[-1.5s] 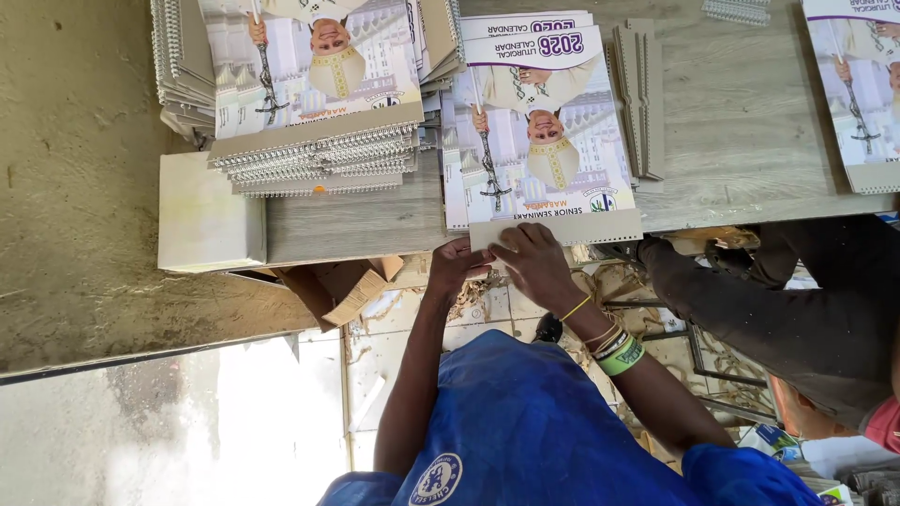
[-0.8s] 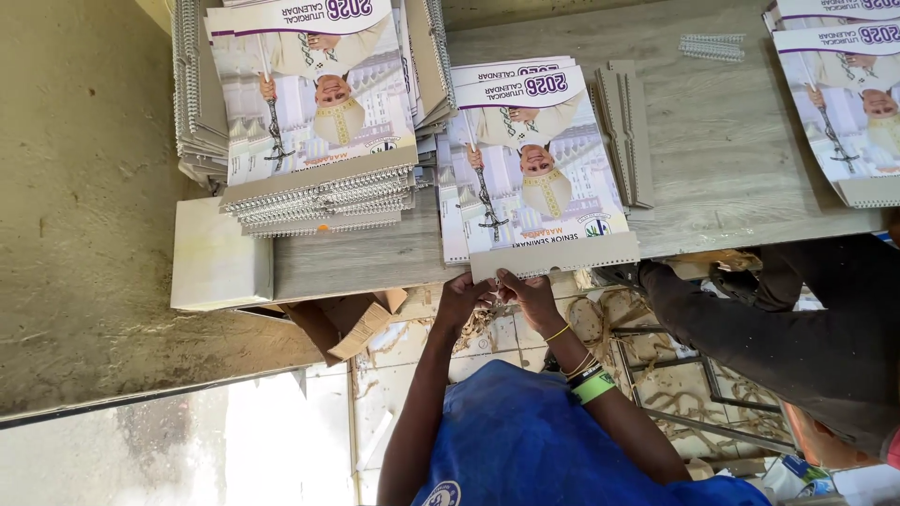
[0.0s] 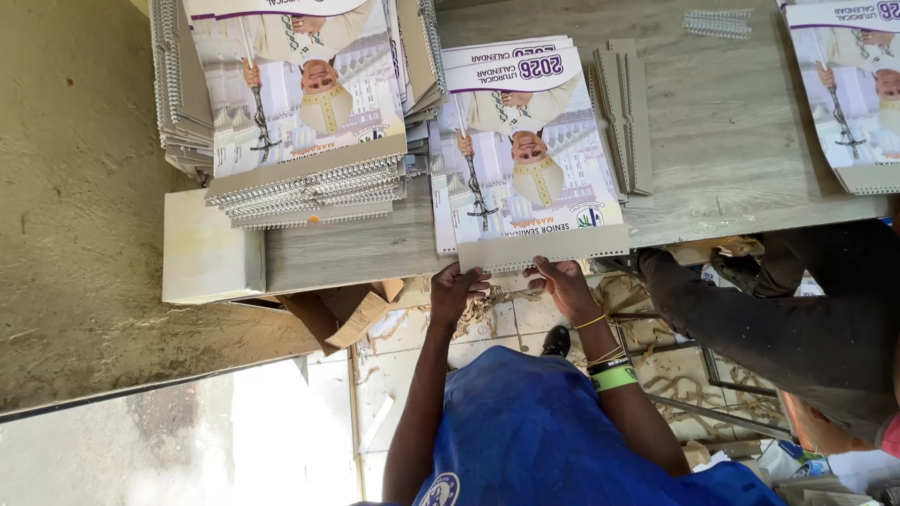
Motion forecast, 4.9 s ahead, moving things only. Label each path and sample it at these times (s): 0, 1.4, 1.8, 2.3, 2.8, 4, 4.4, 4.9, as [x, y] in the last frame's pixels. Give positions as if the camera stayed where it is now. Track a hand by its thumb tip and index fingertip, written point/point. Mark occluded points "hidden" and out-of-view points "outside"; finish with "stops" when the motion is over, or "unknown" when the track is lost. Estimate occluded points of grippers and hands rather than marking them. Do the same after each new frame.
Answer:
bunch of white wire binding coils: [717, 24] [717, 24] [717, 24] [717, 24] [717, 24] [722, 85] [745, 103] [745, 103]
left hand: [480, 270]/[481, 271] [487, 262]/[485, 276] [507, 250]/[509, 244] [534, 250]/[518, 234] [496, 252]/[499, 265] [493, 244]/[497, 261] [496, 242]/[508, 260] [486, 252]/[496, 271]
right hand: [535, 259]/[535, 274] [520, 268]/[536, 299] [549, 194]/[546, 187] [545, 190]/[537, 182] [678, 84]/[704, 49] [710, 76]/[697, 71] [758, 119]/[755, 123] [661, 170]/[667, 174]

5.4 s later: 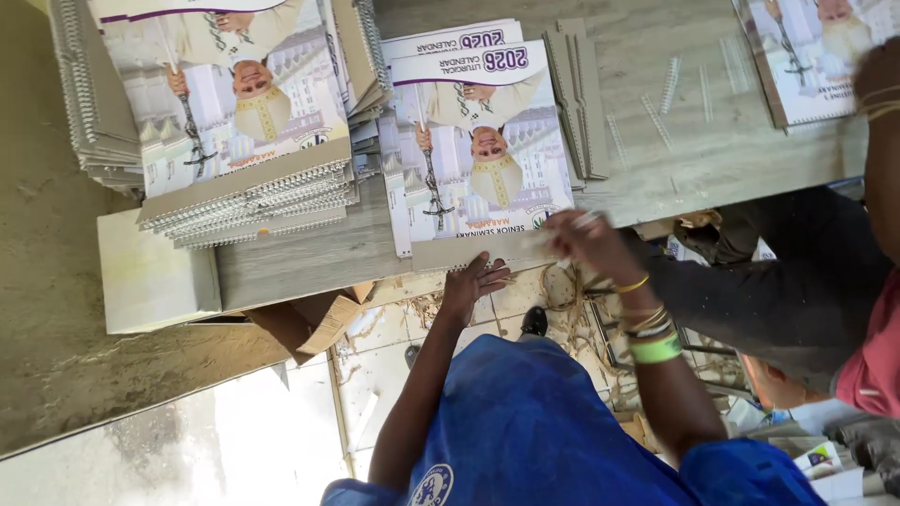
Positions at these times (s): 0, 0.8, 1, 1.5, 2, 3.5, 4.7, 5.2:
white wire binding coil: [574, 229] [535, 258] [543, 255] [544, 255] [541, 251] [546, 252] [544, 249] [543, 245]
left hand: [485, 256]/[494, 258] [509, 258]/[508, 261] [510, 256]/[506, 260] [511, 262]/[512, 256] [519, 256]/[519, 260] [517, 252]/[521, 256] [517, 256]/[513, 259] [517, 254]/[513, 255]
right hand: [559, 223]/[550, 229] [519, 257]/[530, 252] [549, 253]/[548, 285] [553, 246]/[561, 258] [556, 236]/[559, 248] [539, 256]/[541, 257] [547, 248]/[546, 257] [561, 232]/[560, 235]

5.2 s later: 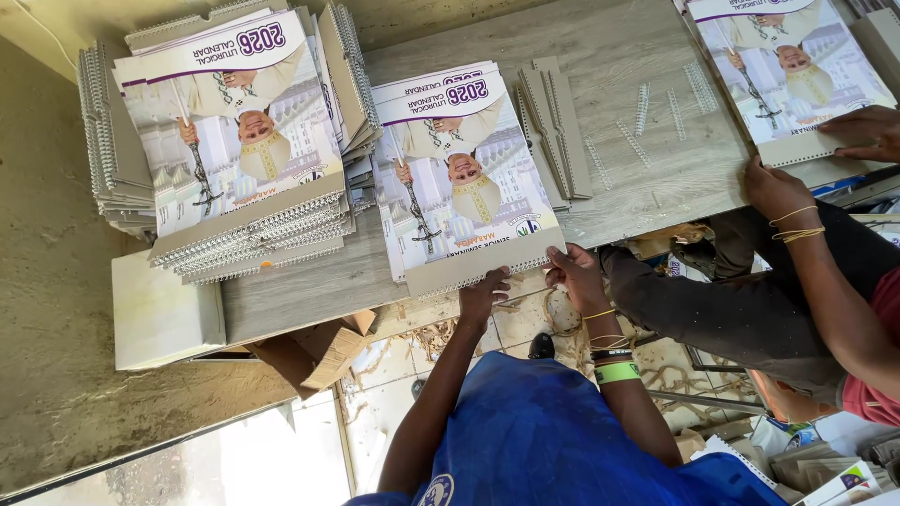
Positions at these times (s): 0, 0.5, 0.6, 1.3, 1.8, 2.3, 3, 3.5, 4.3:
2026 liturgical calendar: [468, 183] [468, 179] [467, 178] [498, 182] [222, 76] [234, 125] stops
2026 liturgical calendar: hidden hidden hidden [395, 193] [395, 193] [395, 193] [395, 193] [447, 184] [481, 225]
white wire binding coil: [534, 263] [533, 263] [532, 262] [564, 290] [309, 184] hidden hidden hidden hidden
left hand: [508, 271]/[506, 273] [506, 267]/[504, 275] [511, 270]/[505, 275] [462, 286]/[462, 297] [168, 194]/[164, 220] [162, 229]/[85, 246] [489, 251]/[489, 248] [486, 254]/[486, 251] [504, 300]/[500, 288]
right hand: [550, 248]/[549, 251] [549, 250]/[549, 255] [548, 242]/[552, 262] [558, 282]/[553, 313] [298, 178]/[293, 205] [293, 204]/[296, 210] [528, 293]/[518, 294] [526, 259]/[519, 260] [537, 200]/[536, 184]

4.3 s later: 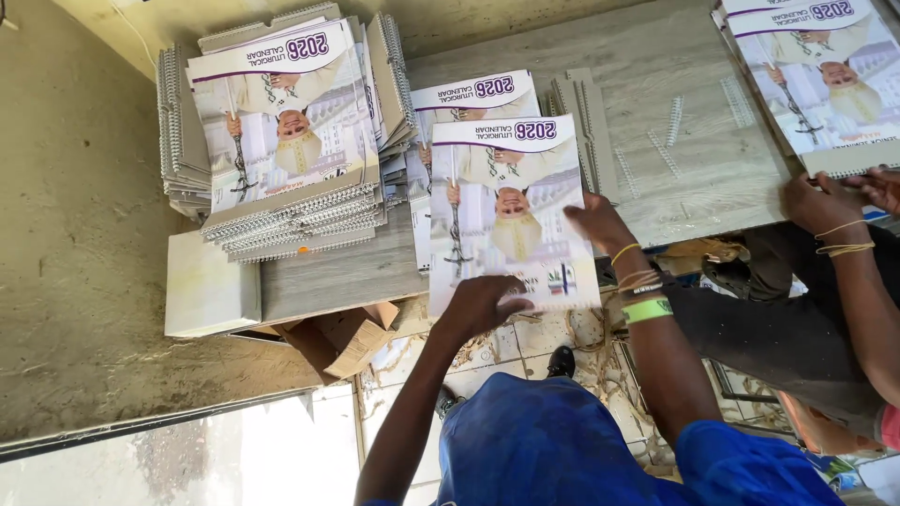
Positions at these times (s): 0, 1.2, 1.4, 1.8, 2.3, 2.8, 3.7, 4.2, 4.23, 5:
2026 liturgical calendar: [510, 214] [532, 176] [525, 180] [488, 171] [498, 169] [501, 170] [491, 169] [489, 168] [490, 168] [483, 162]
grey punched cardboard strip: hidden hidden hidden [588, 141] [588, 141] [591, 140] [521, 250] [513, 255] [513, 255] [509, 261]
white wire binding coil: [627, 174] [627, 174] [627, 174] [627, 174] [627, 174] [627, 174] [627, 174] [627, 174] [627, 174] [551, 218]
left hand: [527, 301]/[524, 290] [481, 214]/[457, 217] [465, 250]/[466, 255] [438, 274]/[446, 277] [442, 280]/[451, 283] [445, 280]/[455, 282] [438, 279]/[451, 284] [440, 280]/[451, 286] stops
right hand: [565, 209]/[565, 195] [591, 224]/[586, 229] [581, 225]/[578, 229] [583, 188]/[577, 177] [609, 201]/[606, 186] [620, 198]/[601, 183] [606, 238]/[596, 229] [586, 240]/[580, 232] [589, 235]/[586, 227] [563, 212]/[547, 211]

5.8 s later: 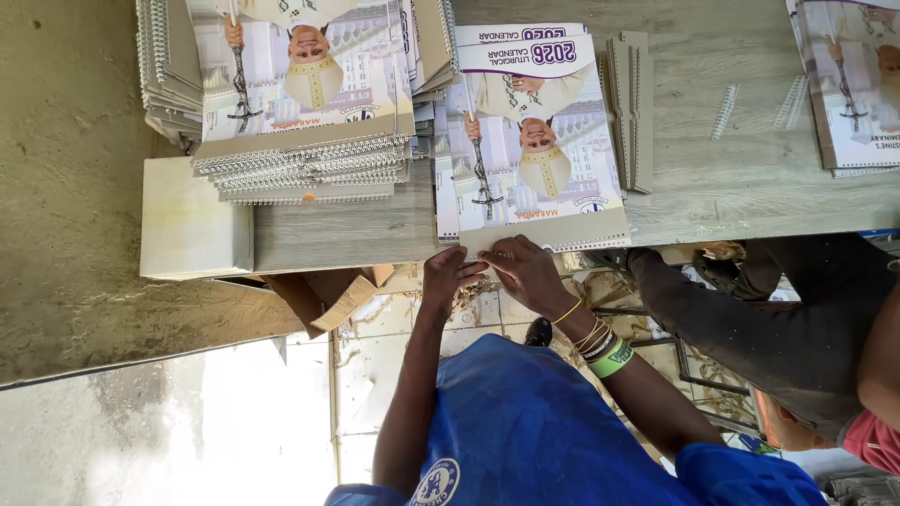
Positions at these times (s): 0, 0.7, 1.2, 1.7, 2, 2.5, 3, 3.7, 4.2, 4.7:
2026 liturgical calendar: [537, 145] [542, 146] [544, 145] [543, 144] [539, 145] [519, 155] [535, 152] [535, 157] stops
grey punched cardboard strip: [543, 233] [545, 235] [548, 236] [547, 235] [540, 238] [525, 248] [534, 247] [535, 251] stops
white wire binding coil: hidden hidden hidden hidden hidden hidden hidden [676, 107] [659, 204] [575, 266]
left hand: [463, 249]/[468, 250] [477, 256]/[471, 248] [478, 255]/[470, 250] [486, 252]/[478, 250] [504, 246]/[512, 256] [486, 262]/[495, 274] [495, 259]/[504, 272] [497, 263]/[504, 277] [511, 264]/[518, 267] [529, 256]/[530, 270]
right hand: [495, 262]/[484, 260] [487, 272]/[490, 291] [523, 244]/[526, 257] [529, 232]/[522, 262] [571, 286]/[535, 315] [683, 112]/[698, 116] [713, 127]/[713, 109] [677, 125]/[688, 128] [639, 212]/[635, 217] [561, 269]/[565, 277]

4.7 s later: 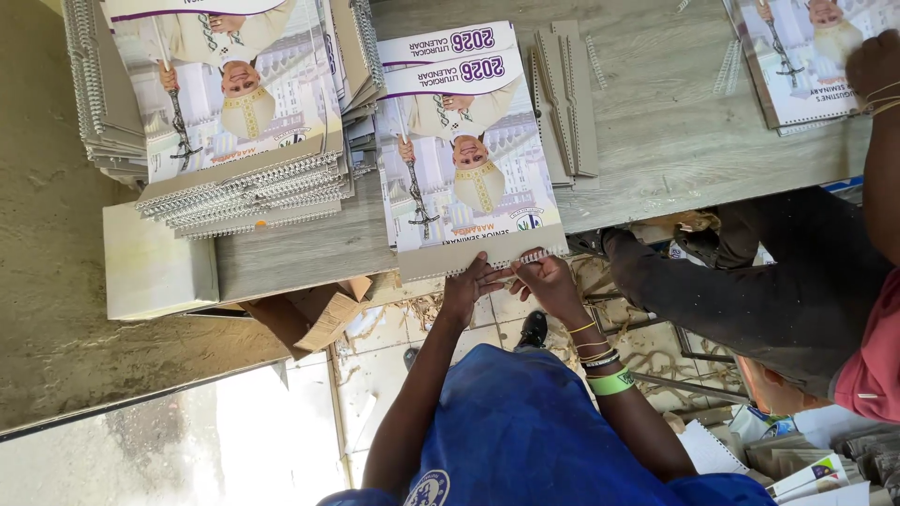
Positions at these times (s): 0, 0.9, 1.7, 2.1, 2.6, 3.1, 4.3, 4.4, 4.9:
2026 liturgical calendar: [470, 162] [463, 166] [468, 170] [480, 125] [204, 67] [215, 72] stops
grey punched cardboard strip: [482, 252] [474, 254] [480, 254] [483, 246] [220, 143] [227, 161] stops
white wire binding coil: [435, 274] [429, 273] [438, 279] [428, 265] [160, 174] hidden hidden hidden hidden
white wire binding coil: [529, 259] [522, 262] [527, 262] [536, 264] [277, 140] hidden hidden hidden hidden
left hand: [485, 254]/[489, 268] [498, 260]/[491, 272] [464, 266]/[475, 262] [449, 249]/[428, 243] [186, 149]/[182, 172] [448, 218]/[441, 206] [489, 219]/[482, 214] stops
right hand: [515, 263]/[521, 271] [526, 250]/[528, 264] [524, 253]/[522, 265] [534, 257]/[528, 281] [270, 127]/[282, 143] [380, 289]/[389, 298] [541, 213]/[546, 196] [538, 213]/[545, 192] [539, 204]/[544, 188]

